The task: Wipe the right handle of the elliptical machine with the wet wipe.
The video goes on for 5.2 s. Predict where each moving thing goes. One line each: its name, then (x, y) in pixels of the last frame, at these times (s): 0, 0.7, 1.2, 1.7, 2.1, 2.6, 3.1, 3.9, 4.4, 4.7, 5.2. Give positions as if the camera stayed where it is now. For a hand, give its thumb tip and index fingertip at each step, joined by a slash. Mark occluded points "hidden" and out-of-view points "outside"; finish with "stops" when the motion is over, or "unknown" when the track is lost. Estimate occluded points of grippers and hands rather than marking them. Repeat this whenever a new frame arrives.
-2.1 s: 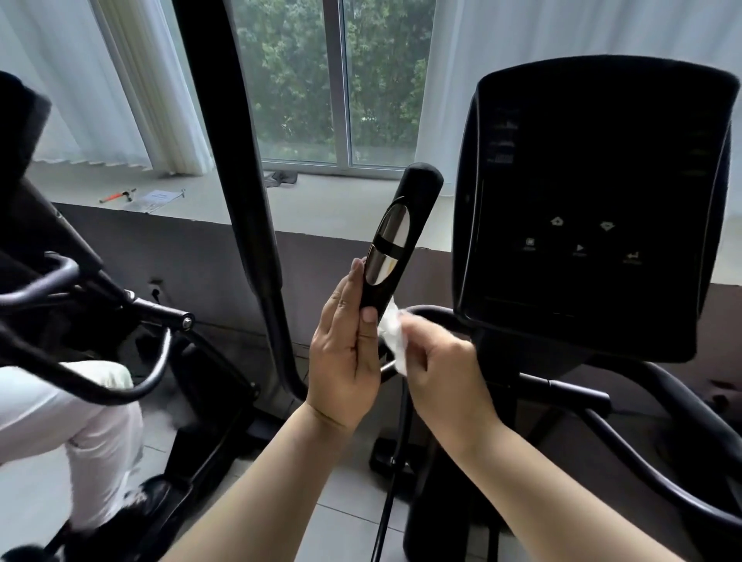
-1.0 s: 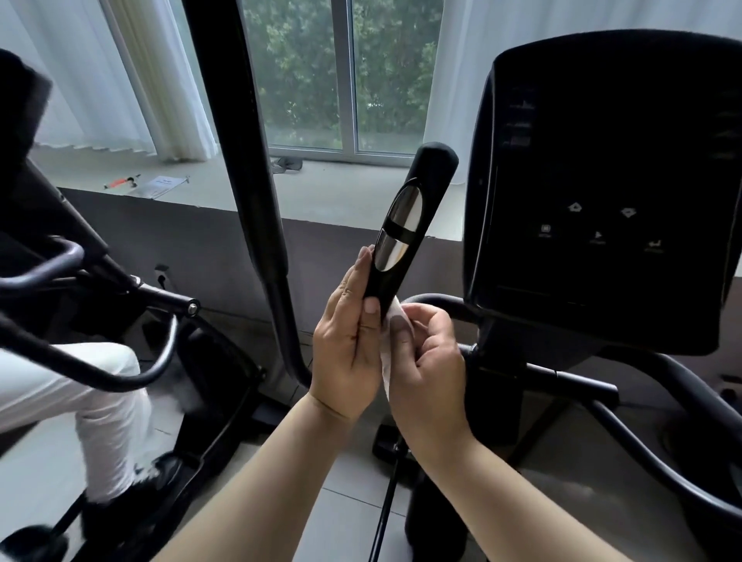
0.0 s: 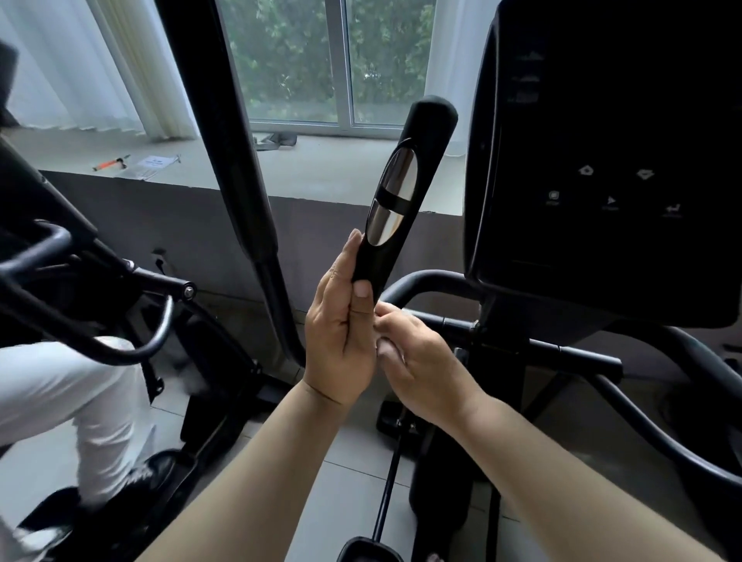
white wet wipe: (379, 342) (387, 356) (384, 340) (390, 329) (398, 313) (399, 310) (395, 309) (415, 283) (425, 282) (417, 290) (405, 272)
left hand: (361, 279)/(351, 239) (358, 289)/(344, 250) (358, 291)/(343, 253) (358, 296)/(344, 257) (360, 297)/(345, 260) (359, 300)/(342, 262) (366, 311)/(336, 273) (367, 321)/(338, 287) stops
right hand: (380, 336)/(358, 323) (384, 322)/(370, 311) (388, 314)/(374, 293) (388, 298)/(380, 299) (398, 285)/(393, 290) (401, 285)/(393, 286) (398, 290)/(389, 288) (417, 283)/(408, 275) (436, 281)/(429, 269) (424, 282)/(425, 267) (411, 296)/(396, 281)

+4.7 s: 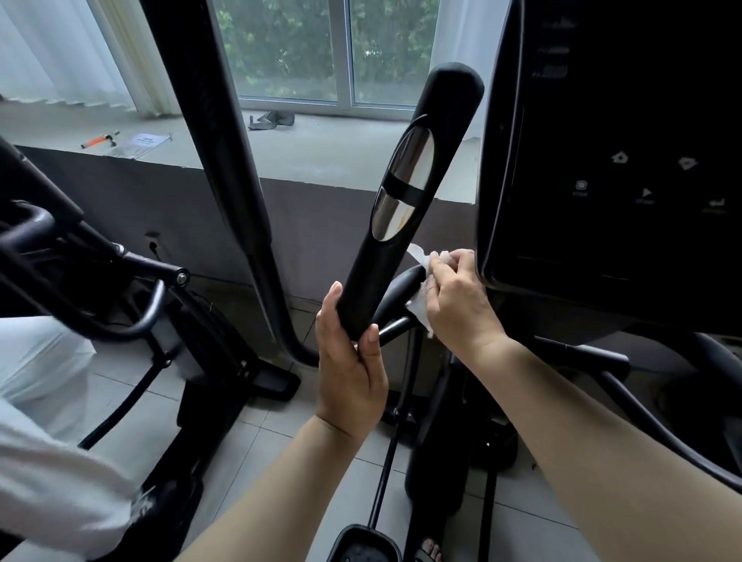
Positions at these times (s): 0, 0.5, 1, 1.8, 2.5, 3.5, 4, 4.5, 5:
white wet wipe: (422, 284) (410, 265) (395, 276) (442, 263) (426, 255) (392, 327) (389, 350) (386, 341) (392, 285)
left hand: (367, 321)/(340, 284) (368, 320)/(340, 284) (368, 318)/(340, 284) (369, 318)/(341, 282) (369, 318)/(341, 284) (368, 322)/(343, 286) (368, 324)/(342, 286) (350, 327)/(337, 285) (343, 319)/(337, 272)
right hand: (430, 276)/(430, 260) (416, 291)/(399, 274) (404, 297)/(375, 275) (445, 283)/(431, 258) (433, 287)/(421, 254) (401, 307)/(378, 292) (384, 309)/(359, 302) (379, 304)/(360, 291) (407, 257)/(384, 241)

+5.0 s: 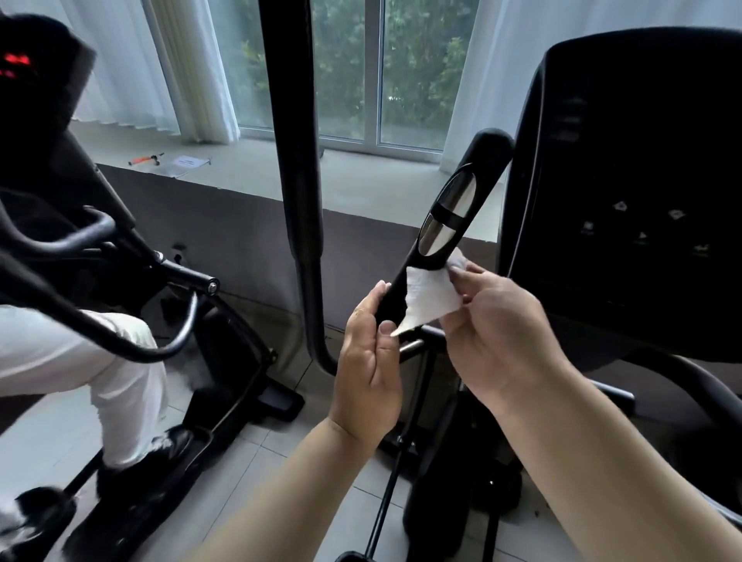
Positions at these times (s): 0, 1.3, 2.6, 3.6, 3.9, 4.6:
white wet wipe: (429, 294) (456, 206) (393, 308) (381, 341) (397, 311) (423, 325)
left hand: (384, 321)/(380, 282) (437, 195)/(437, 198) (384, 297)/(395, 285) (370, 318)/(381, 310) (377, 315)/(393, 290) (407, 363)/(404, 308)
right hand: (443, 272)/(425, 257) (490, 228)/(477, 196) (442, 290)/(457, 233) (433, 328)/(423, 291) (405, 343)/(398, 338) (418, 328)/(410, 319)

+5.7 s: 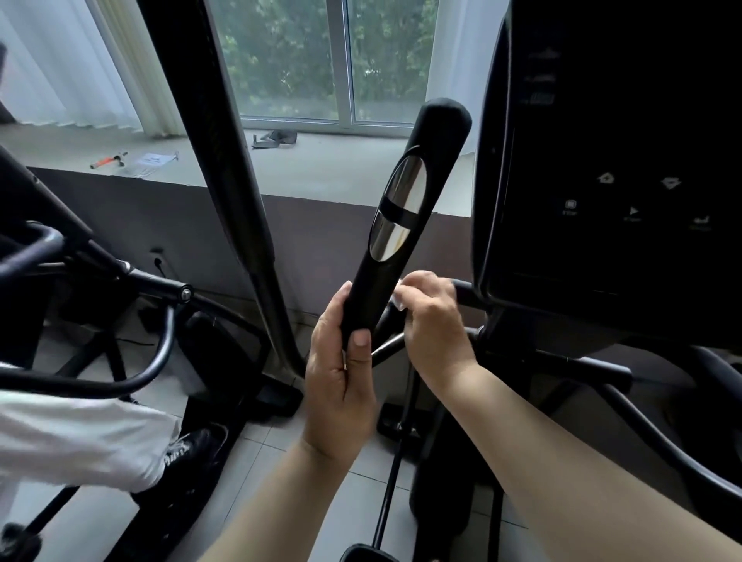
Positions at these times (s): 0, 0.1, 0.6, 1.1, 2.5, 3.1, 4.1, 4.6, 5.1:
white wet wipe: (398, 294) (392, 307) (402, 289) (427, 300) (442, 229) (355, 257) (326, 376) (334, 446) (326, 479)
left hand: (356, 326)/(342, 291) (356, 329)/(343, 291) (357, 326)/(343, 292) (356, 328)/(343, 294) (353, 317)/(355, 271) (337, 296)/(345, 254) (279, 292)/(262, 279) (265, 381)/(277, 354) (308, 482)/(297, 413)
right hand: (407, 299)/(391, 305) (402, 309)/(379, 313) (414, 305)/(396, 287) (437, 295)/(423, 285) (480, 203)/(500, 187) (362, 294)/(339, 266) (340, 348)/(329, 314) (361, 366)/(355, 343) (320, 459)/(321, 454)

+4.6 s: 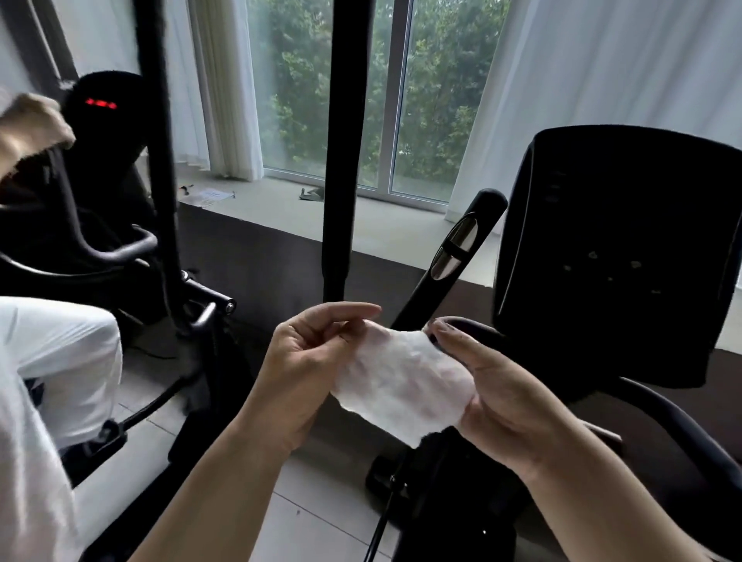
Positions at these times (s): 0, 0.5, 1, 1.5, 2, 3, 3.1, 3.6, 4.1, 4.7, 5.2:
white wet wipe: (402, 380) (387, 411) (378, 293) (409, 297) (393, 351) (406, 296) (404, 288) (386, 177) (362, 34) outside outside
left hand: (364, 333)/(379, 314) (379, 405)/(374, 363) (363, 303)/(363, 289) (388, 322)/(396, 286) (391, 351)/(393, 325) (401, 309)/(412, 282) (397, 305)/(411, 276) unknown
right hand: (429, 329)/(420, 322) (383, 399)/(383, 397) (444, 315)/(443, 301) (448, 284)/(438, 274) (434, 297)/(431, 278) (461, 257)/(446, 252) unknown

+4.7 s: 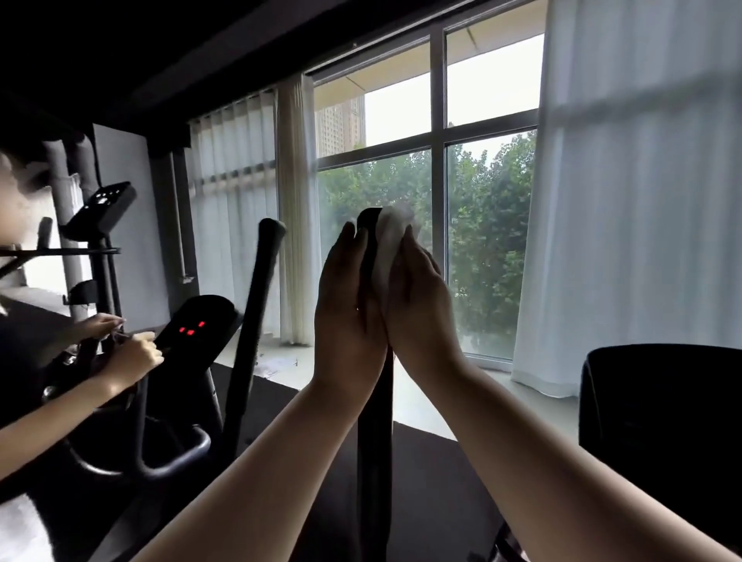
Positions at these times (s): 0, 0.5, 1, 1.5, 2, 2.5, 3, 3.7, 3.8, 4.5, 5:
white wet wipe: (391, 241) (374, 225) (388, 238) (392, 271) (394, 308) (399, 342) (392, 365) (402, 404) (393, 410) (397, 472) (396, 517)
left hand: (374, 271)/(360, 233) (361, 268)/(352, 229) (364, 276)/(353, 235) (377, 295)/(355, 259) (376, 314)/(356, 272) (367, 320)/(355, 278) (368, 346)/(354, 303) (373, 368)/(359, 322) (374, 369)/(357, 324) (374, 412)/(358, 366) (370, 448)/(355, 400)
right hand: (389, 253)/(396, 228) (382, 213)/(384, 189) (412, 221)/(396, 217) (399, 273)/(381, 263) (401, 299)/(389, 315) (400, 336)/(378, 331) (400, 353)/(389, 324) (403, 427)/(378, 418) (398, 407)/(397, 375) (390, 509)/(371, 502) (400, 545)/(386, 557)

